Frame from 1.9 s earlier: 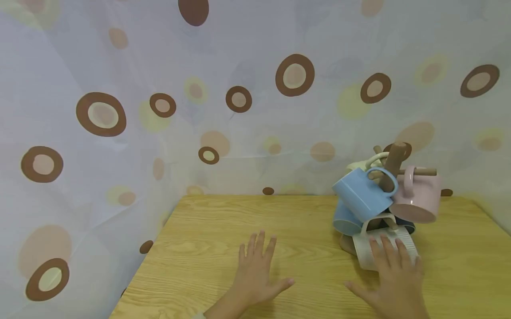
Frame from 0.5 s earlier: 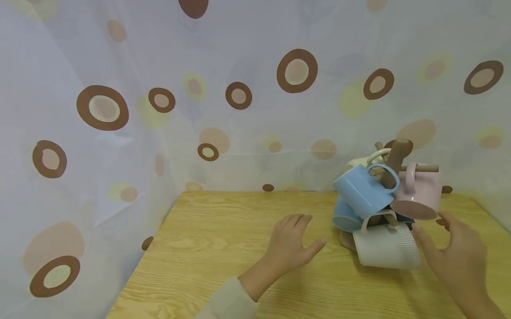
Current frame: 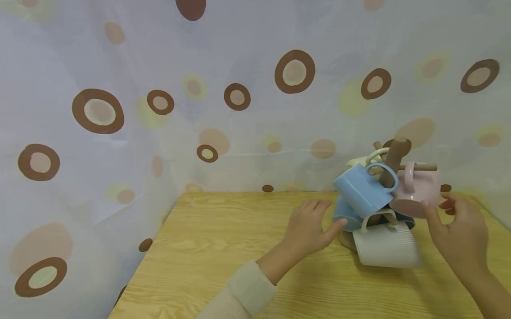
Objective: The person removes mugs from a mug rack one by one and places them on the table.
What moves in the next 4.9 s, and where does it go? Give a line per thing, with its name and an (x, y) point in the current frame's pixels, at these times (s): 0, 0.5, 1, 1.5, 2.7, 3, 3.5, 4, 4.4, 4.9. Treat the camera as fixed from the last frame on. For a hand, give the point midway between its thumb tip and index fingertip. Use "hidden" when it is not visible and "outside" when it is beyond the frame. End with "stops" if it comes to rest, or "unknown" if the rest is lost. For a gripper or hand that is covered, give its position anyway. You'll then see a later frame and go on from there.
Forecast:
wooden mug rack: (384, 183) (384, 183) (384, 183) (385, 183) (385, 182) (384, 182) (384, 182) (383, 183) (376, 185) (364, 186)
light blue mug with white interior: (363, 190) (363, 190) (363, 190) (376, 192) (373, 194) (374, 194) (373, 194) (374, 194) (367, 195) (354, 195)
pink mug: (415, 191) (415, 191) (415, 191) (415, 192) (414, 192) (415, 192) (415, 192) (414, 194) (406, 195) (393, 195)
left hand: (340, 210) (349, 198) (365, 182) (375, 175) (379, 175) (379, 175) (379, 175) (377, 176) (370, 176) (358, 176)
right hand: (432, 198) (434, 181) (429, 166) (421, 166) (420, 168) (419, 167) (420, 168) (419, 166) (411, 167) (398, 171)

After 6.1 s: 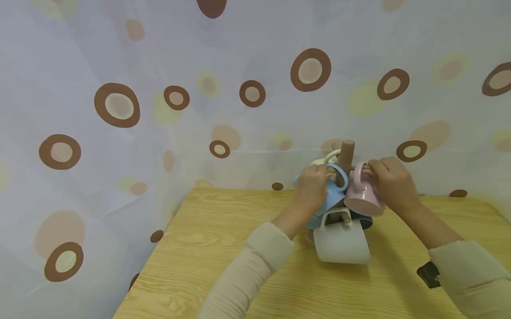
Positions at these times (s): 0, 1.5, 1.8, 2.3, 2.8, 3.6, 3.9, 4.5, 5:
wooden mug rack: (341, 186) (328, 186) (326, 186) stops
light blue mug with white interior: (328, 191) (313, 189) (310, 188) (307, 185) (304, 184) (301, 183) stops
pink mug: (365, 193) (348, 194) (345, 195) (341, 197) (345, 194) stops
left hand: (332, 174) (317, 172) (314, 170) (312, 168) (305, 166) (288, 173) (293, 176) (301, 177) (302, 176)
right hand: (369, 167) (354, 171) (352, 173) (348, 175) stops

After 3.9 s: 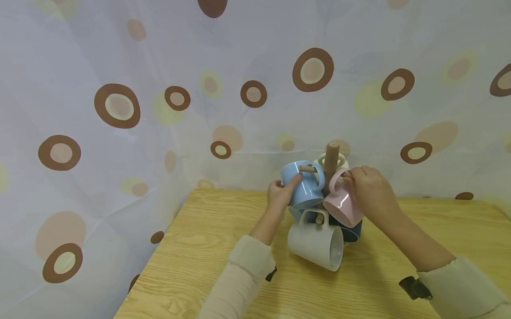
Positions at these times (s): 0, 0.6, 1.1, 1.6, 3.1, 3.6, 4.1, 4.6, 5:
light blue mug with white interior: (303, 184) (302, 184) (302, 184) (299, 184) (288, 203) (292, 206) (299, 208) (302, 212) (306, 217)
left hand: (294, 177) (303, 178) (303, 178) (298, 177) (287, 194) (292, 198) (299, 200) (303, 203) (305, 208)
right hand: (350, 179) (350, 179) (350, 178) (350, 178) (350, 177) (349, 187) (321, 214) (313, 218) (319, 222)

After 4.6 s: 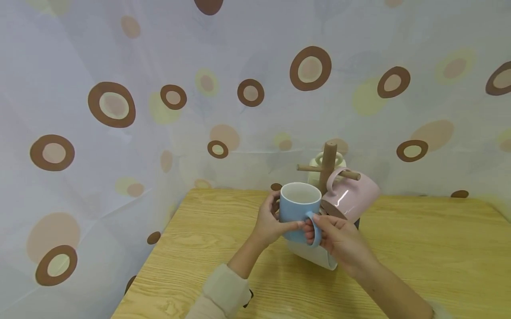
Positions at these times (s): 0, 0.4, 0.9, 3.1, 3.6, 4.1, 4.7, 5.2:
light blue mug with white interior: (300, 212) (304, 217) (315, 227) (412, 245) (409, 237) (405, 234) (402, 233) (400, 231)
left hand: (301, 203) (303, 207) (294, 191) (307, 167) stops
right hand: (312, 218) (317, 222) (334, 238) (428, 262) (423, 250) (418, 245) (413, 241) (411, 239)

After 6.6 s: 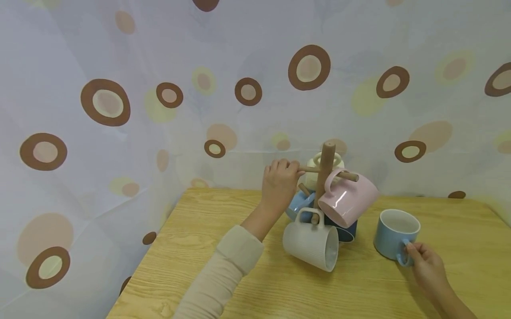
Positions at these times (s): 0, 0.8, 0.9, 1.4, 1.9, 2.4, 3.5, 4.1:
light blue mug with white interior: (397, 235) (398, 238) (398, 237) (399, 238) (407, 232) stops
right hand: (405, 244) (406, 250) (405, 250) (414, 244) (385, 220) (367, 208) (356, 194) (357, 194)

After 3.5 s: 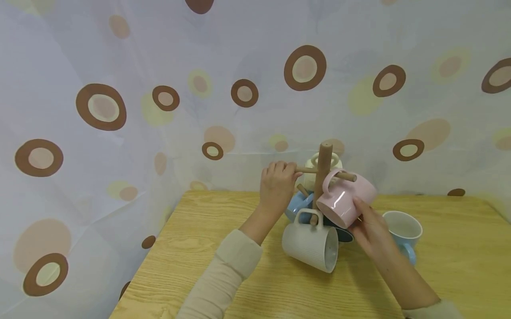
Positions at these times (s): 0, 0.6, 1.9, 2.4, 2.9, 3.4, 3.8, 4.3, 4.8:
pink mug: (346, 199) (346, 199) (364, 209) (363, 216) (363, 224) (361, 226) (360, 230) (359, 234) (357, 237)
left hand: (302, 170) (302, 171) (302, 171) (304, 170) (305, 179) (322, 198) (333, 207) (341, 214) (337, 221)
right hand: (354, 194) (356, 194) (375, 203) unknown

